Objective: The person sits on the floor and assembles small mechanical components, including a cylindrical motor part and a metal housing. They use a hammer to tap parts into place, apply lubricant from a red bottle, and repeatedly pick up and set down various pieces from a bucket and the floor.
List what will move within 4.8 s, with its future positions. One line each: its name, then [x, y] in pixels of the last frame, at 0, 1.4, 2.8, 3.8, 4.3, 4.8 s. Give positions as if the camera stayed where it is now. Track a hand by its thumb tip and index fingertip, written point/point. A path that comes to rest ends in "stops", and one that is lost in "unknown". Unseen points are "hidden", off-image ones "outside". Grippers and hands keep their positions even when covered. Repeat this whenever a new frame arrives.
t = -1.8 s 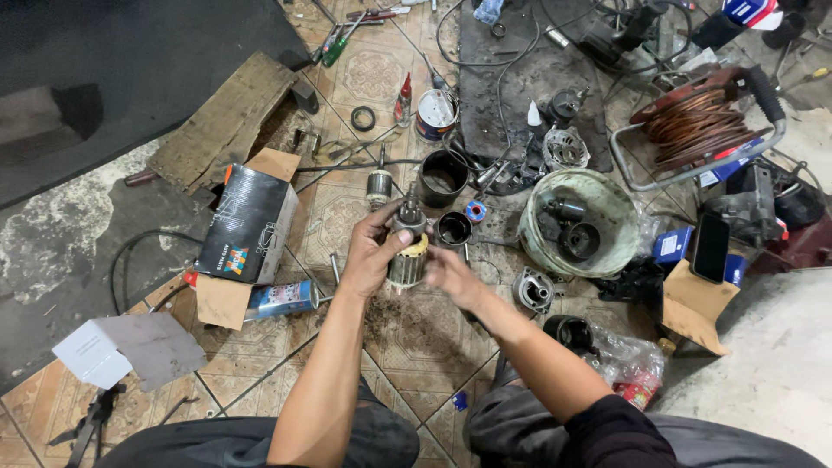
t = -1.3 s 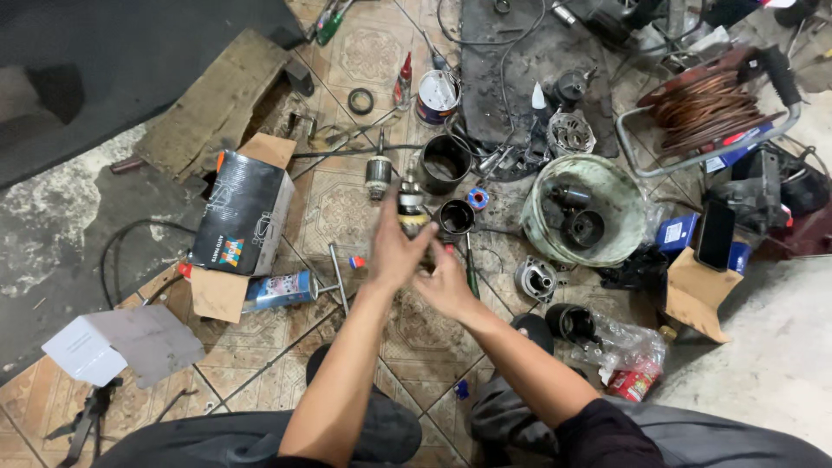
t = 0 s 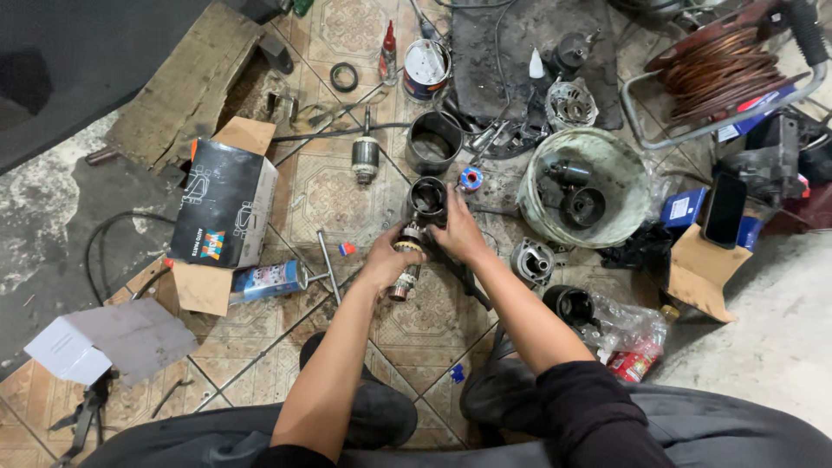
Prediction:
motor armature with yellow band and pinion gear: [408, 254] [411, 238] [404, 234] [441, 230] [439, 228] [354, 195]
claw hammer with black handle: [460, 273] [481, 242] [480, 254] [483, 278] stops
left hand: [423, 259]/[406, 224] [423, 241]/[415, 208] [419, 244]/[399, 206] [469, 236]/[449, 183] [447, 219]/[407, 173] [377, 211]/[342, 174]
right hand: [429, 226]/[454, 179] [478, 250]/[486, 240] [467, 258]/[471, 257] [448, 279]/[439, 226] [421, 267]/[421, 262] [452, 238]/[448, 202]

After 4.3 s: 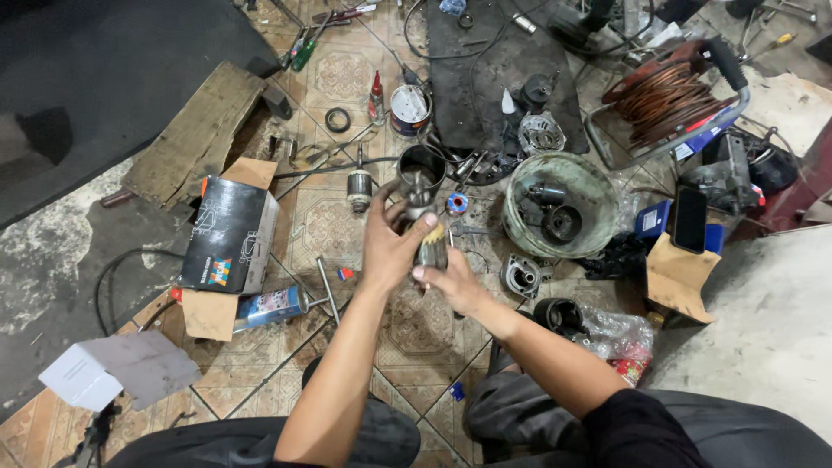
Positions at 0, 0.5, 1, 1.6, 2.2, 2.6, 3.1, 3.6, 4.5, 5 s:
motor armature with yellow band and pinion gear: [428, 234] [353, 206] [357, 298] [368, 294] [397, 266] [408, 282] [438, 256] [468, 266] [464, 270] [430, 273]
silver cast metal housing: [521, 274] [521, 274] [521, 274] [521, 274] [521, 274] [525, 271] [489, 229] [478, 250] [468, 259] [484, 209]
left hand: [433, 221]/[397, 188] [373, 218]/[342, 189] [354, 335]/[358, 283] [369, 321]/[366, 275] [408, 284]/[390, 258] [419, 296]/[389, 261] [448, 274]/[423, 245] [483, 283]/[458, 253] [481, 285]/[452, 255] [437, 278]/[416, 265]
right hand: [414, 272]/[414, 268] [440, 241]/[434, 211] [410, 294]/[391, 265] [402, 272]/[389, 262] [646, 191]/[652, 181] [534, 288]/[548, 246] [523, 234]/[505, 211] [520, 257]/[499, 229] [510, 264]/[487, 245] [526, 184]/[497, 190]

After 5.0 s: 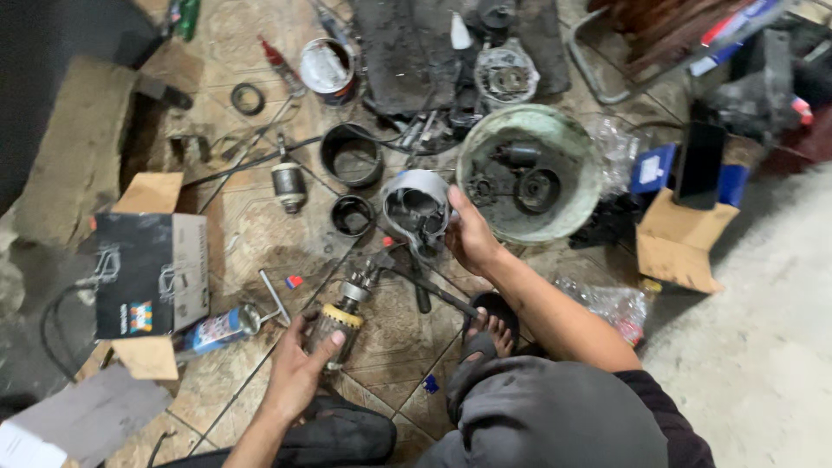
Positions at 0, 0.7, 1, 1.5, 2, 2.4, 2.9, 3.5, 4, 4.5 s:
motor armature with yellow band and pinion gear: [338, 325] [222, 301] [222, 254] [243, 204] [231, 196] [220, 204] [196, 297] [193, 323] [195, 303] [181, 302]
silver cast metal housing: [417, 211] [360, 226] stops
left hand: [341, 337]/[325, 312] [210, 305]/[220, 283] [202, 257]/[231, 246] [229, 206]/[246, 197] [224, 199]/[233, 180] [241, 227]/[228, 196] [219, 334]/[211, 279] [213, 362]/[186, 296] [221, 343]/[200, 282] [210, 334]/[183, 280]
right hand: [449, 193]/[419, 199] [382, 162]/[394, 156] [351, 73]/[326, 44] [348, 84]/[346, 69] [337, 70]/[329, 32] [276, 111]/[204, 17] [280, 226]/[188, 202] [269, 268]/[202, 246] [251, 284]/[145, 243] [259, 282]/[170, 265]

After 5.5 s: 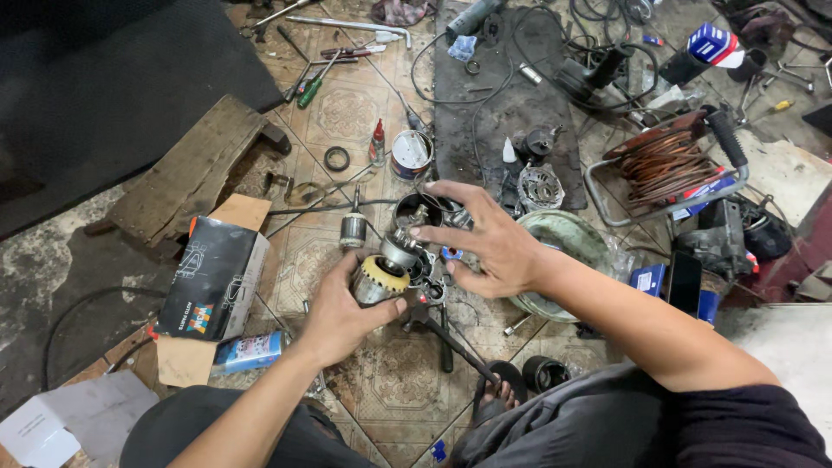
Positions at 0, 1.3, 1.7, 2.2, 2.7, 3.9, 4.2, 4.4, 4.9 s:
motor armature with yellow band and pinion gear: [382, 277] [370, 269] [379, 263] [377, 267] [353, 265] [324, 220] [332, 222] [331, 215] [375, 249]
black forked lever: hidden hidden [530, 241] [566, 234] [551, 207] [456, 139] [440, 128] [476, 122] [452, 222]
left hand: [402, 307]/[383, 260] [386, 281]/[362, 259] [397, 274]/[367, 256] [391, 285]/[361, 253] [368, 278]/[323, 245] [336, 233]/[296, 207] [345, 235]/[303, 208] [344, 228]/[301, 202] [381, 257]/[324, 222]
right hand: [460, 263]/[425, 231] [553, 267]/[553, 237] [524, 248]/[542, 235] [553, 239]/[570, 226] [558, 215]/[568, 175] [431, 138]/[419, 105] [442, 131]/[441, 97] [469, 128]/[475, 86] [474, 224]/[484, 155]

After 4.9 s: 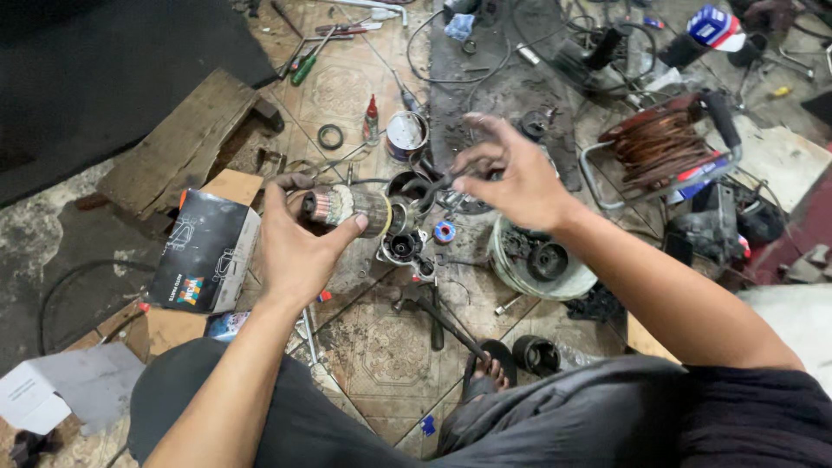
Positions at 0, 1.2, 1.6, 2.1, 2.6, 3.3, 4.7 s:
motor armature with yellow band and pinion gear: [358, 211] [405, 235] stops
black forked lever: [435, 186] [428, 257] [428, 262] [429, 269] stops
left hand: [364, 218]/[306, 181] [409, 245]/[408, 207] [410, 249]/[413, 211] [413, 245]/[424, 221] [406, 254]/[417, 207] [418, 256]/[407, 215] [416, 289]/[395, 250]
right hand: [458, 188]/[469, 117] [423, 262]/[433, 230] [425, 269]/[435, 236] [426, 267]/[437, 249] [423, 264]/[432, 246] [424, 264]/[432, 243] [545, 242]/[549, 229]

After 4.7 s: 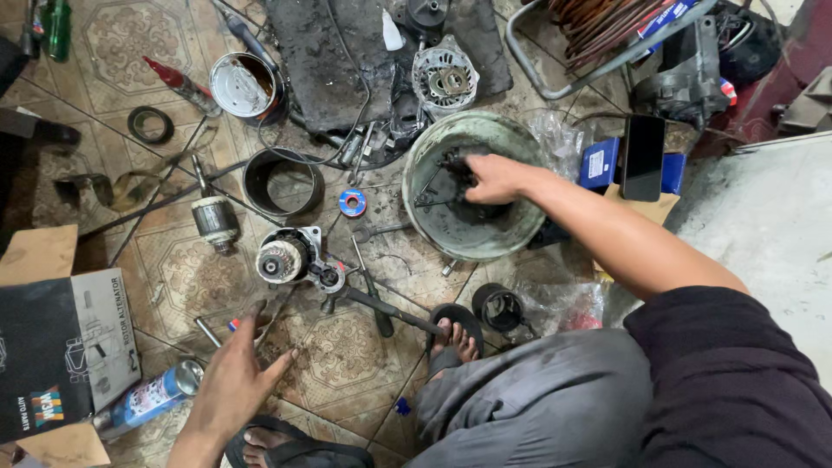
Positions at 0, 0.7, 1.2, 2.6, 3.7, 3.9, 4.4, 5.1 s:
small dark insert piece: hidden hidden hidden [356, 269] [298, 270] [293, 305] [287, 316] [294, 308]
left hand: [291, 353]/[252, 304] [284, 354]/[247, 310] [281, 353]/[243, 315] [328, 331]/[323, 324] [301, 298]/[306, 297] [300, 291]/[307, 295] stops
right hand: [467, 196]/[471, 173] [424, 200]/[430, 154] [423, 195]/[432, 154] [351, 275]/[334, 237] [302, 280]/[302, 227] [295, 305]/[287, 258] [291, 315]/[278, 277] [297, 311]/[294, 266]

